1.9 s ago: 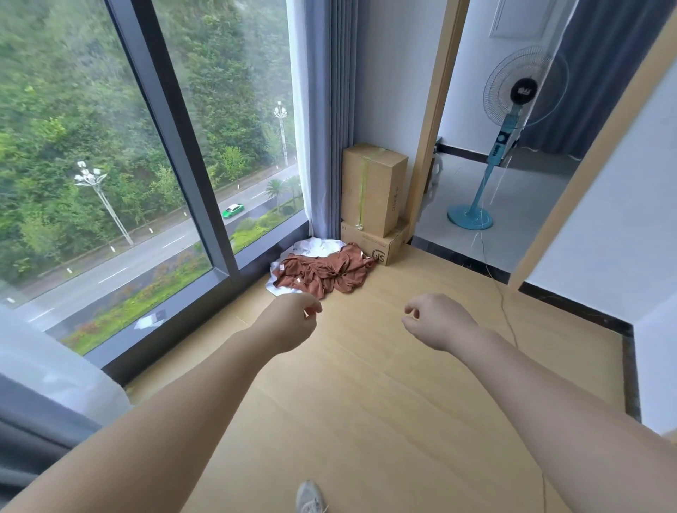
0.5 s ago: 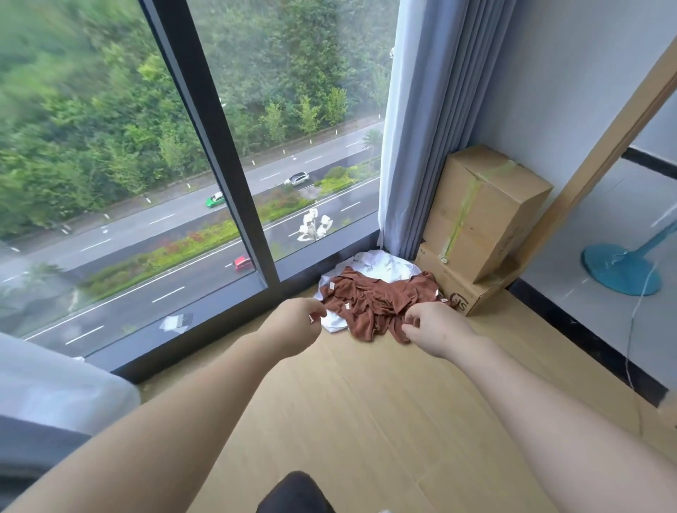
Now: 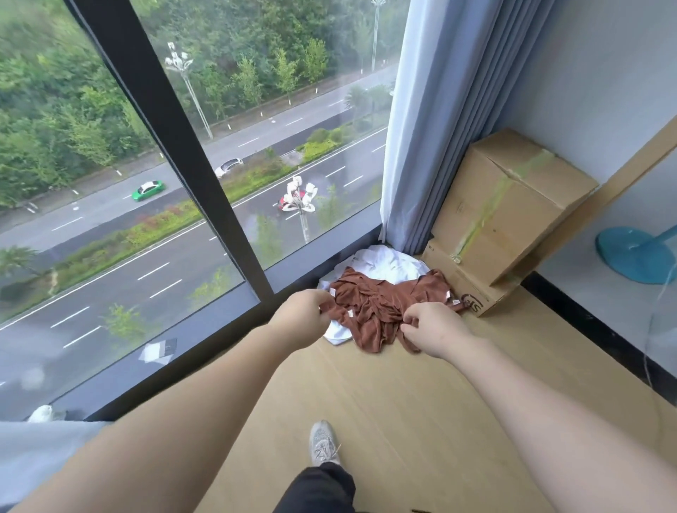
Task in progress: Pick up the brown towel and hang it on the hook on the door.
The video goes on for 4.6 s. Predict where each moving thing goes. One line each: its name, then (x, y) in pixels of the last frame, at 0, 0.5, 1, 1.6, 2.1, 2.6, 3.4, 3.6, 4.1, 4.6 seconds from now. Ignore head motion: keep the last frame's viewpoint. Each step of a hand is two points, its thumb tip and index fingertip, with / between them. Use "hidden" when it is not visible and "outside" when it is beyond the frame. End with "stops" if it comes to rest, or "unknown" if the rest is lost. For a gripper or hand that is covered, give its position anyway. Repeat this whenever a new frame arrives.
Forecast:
brown towel: (398, 295) (398, 295) (398, 295) (398, 295) (398, 295) (398, 295) (385, 291) (383, 277) (382, 185) (356, 84)
left hand: (323, 308)/(332, 310) (332, 268)/(343, 266) (375, 237)/(378, 241) (359, 271)/(362, 268) (359, 296)/(362, 295) (360, 296)/(364, 295) (362, 292)/(363, 287) (365, 267)/(366, 268) (385, 156)/(384, 150) outside
right hand: (405, 323)/(406, 326) (393, 286)/(396, 292) (431, 256)/(430, 261) (410, 295)/(408, 297) (402, 310)/(406, 312) (403, 301)/(404, 304) (370, 287)/(366, 281) (383, 272)/(379, 265) (416, 204)/(413, 202) (362, 79)/(364, 79)

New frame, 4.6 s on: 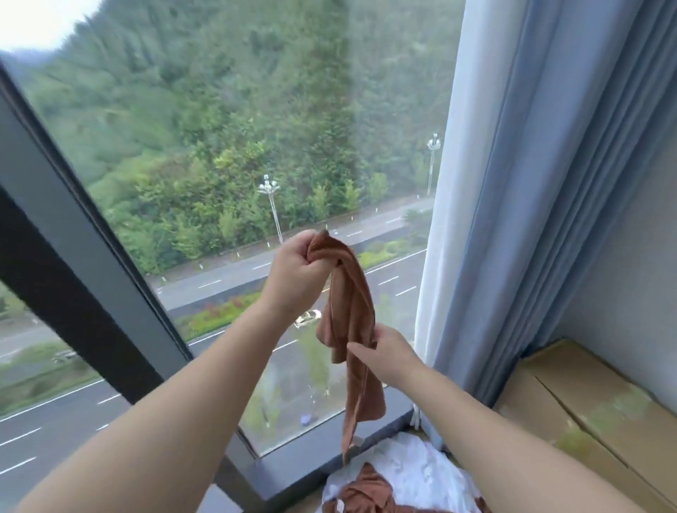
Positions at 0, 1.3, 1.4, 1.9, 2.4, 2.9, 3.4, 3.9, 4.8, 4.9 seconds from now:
brown towel: (351, 328) (201, 400) (177, 442) outside hidden hidden hidden hidden hidden hidden
left hand: (335, 258)/(337, 261) (86, 298)/(113, 323) outside/(33, 346) unknown
right hand: (349, 344)/(351, 345) (144, 306)/(159, 324) (121, 341)/(150, 352) unknown

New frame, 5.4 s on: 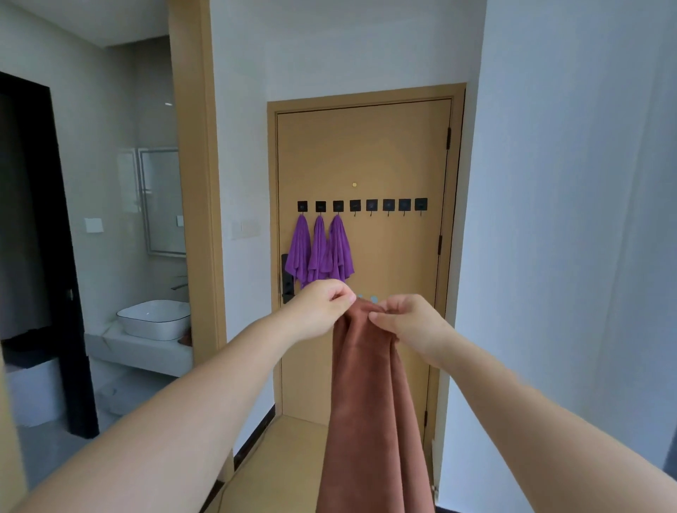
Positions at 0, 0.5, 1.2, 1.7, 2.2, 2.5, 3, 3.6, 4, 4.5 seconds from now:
brown towel: (372, 413) (301, 331) (333, 282) (337, 266) (327, 249) (331, 244) (343, 237) (347, 233) (343, 236) (345, 242)
left hand: (354, 293)/(356, 307) (313, 275)/(321, 279) (326, 250)/(325, 247) (335, 241)/(334, 240) (334, 229)/(333, 230) (338, 226)/(337, 226) (345, 215)/(345, 215) (349, 214)/(354, 213) (345, 226)/(345, 231) (342, 229)/(348, 230)
right hand: (372, 319)/(370, 325) (327, 283)/(322, 280) (345, 247)/(343, 248) (352, 239)/(349, 242) (355, 232)/(346, 234) (357, 226)/(350, 228) (358, 220)/(356, 215) (360, 220)/(359, 216) (347, 230)/(353, 225) (356, 238)/(362, 225)

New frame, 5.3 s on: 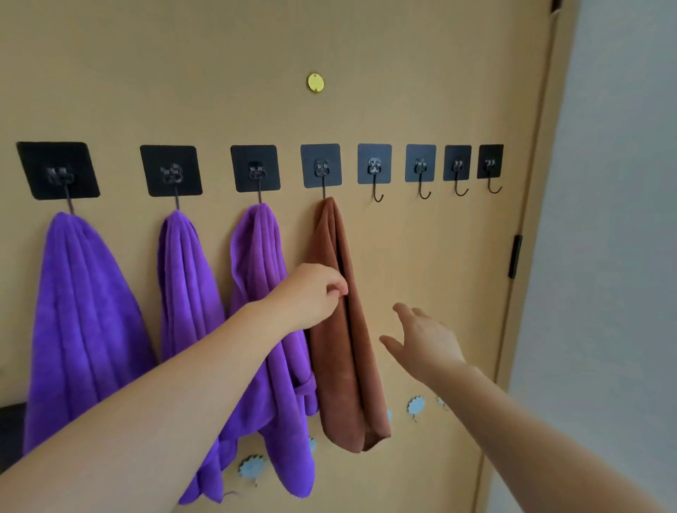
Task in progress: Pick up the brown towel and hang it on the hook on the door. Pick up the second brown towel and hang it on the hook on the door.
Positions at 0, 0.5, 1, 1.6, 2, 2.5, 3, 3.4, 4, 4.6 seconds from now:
left hand: (335, 288)/(348, 291) (518, 314)/(532, 317) outside outside unknown
right hand: (382, 328)/(395, 301) (574, 346)/(579, 318) outside unknown

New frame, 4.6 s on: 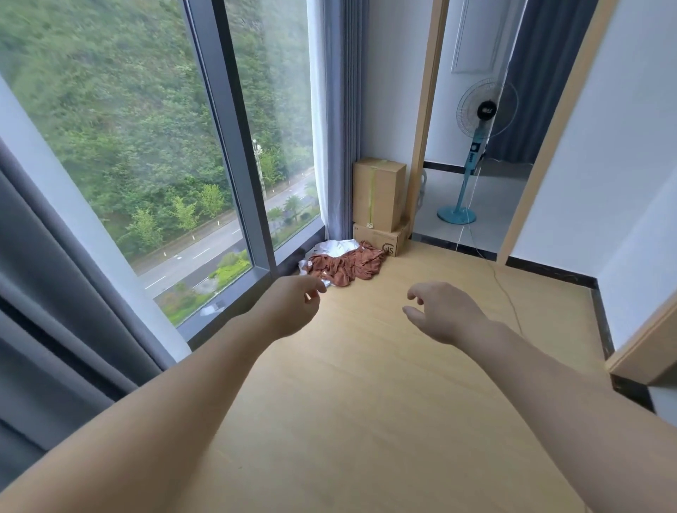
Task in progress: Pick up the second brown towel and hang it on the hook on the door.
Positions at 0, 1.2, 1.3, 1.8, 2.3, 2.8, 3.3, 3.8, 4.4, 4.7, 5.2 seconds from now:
left hand: (314, 295)/(325, 291) (372, 216)/(378, 216) (367, 210)/(373, 211) (342, 187)/(347, 189) (355, 182)/(360, 183) (348, 179)/(352, 180) (322, 174)/(323, 176) (309, 179)/(311, 181) (315, 185)/(314, 187) (310, 205)/(310, 206) (305, 238)/(305, 239)
right hand: (402, 302)/(406, 292) (424, 218)/(423, 216) (417, 212)/(416, 211) (388, 193)/(390, 196) (393, 179)/(394, 182) (381, 179)/(381, 181) (351, 176)/(352, 178) (338, 179)/(339, 182) (336, 185)/(338, 188) (329, 204)/(330, 206) (322, 237)/(324, 239)

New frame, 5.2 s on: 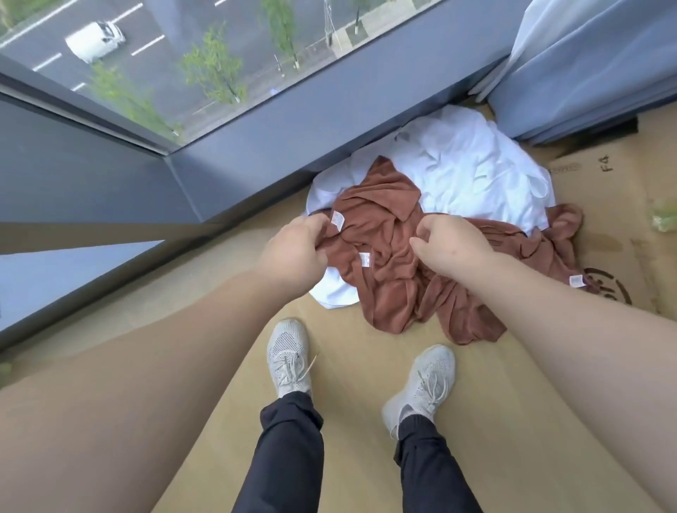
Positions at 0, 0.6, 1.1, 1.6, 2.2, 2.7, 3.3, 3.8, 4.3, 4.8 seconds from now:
brown towel: (376, 212) (370, 207) (376, 223) (516, 281) hidden hidden hidden hidden hidden hidden
left hand: (318, 249)/(329, 224) (307, 241)/(315, 220) (329, 262)/(340, 238) (513, 307)/(527, 213) unknown
right hand: (412, 235)/(419, 235) (379, 211)/(390, 186) (420, 217)/(412, 207) (670, 231)/(619, 232) unknown

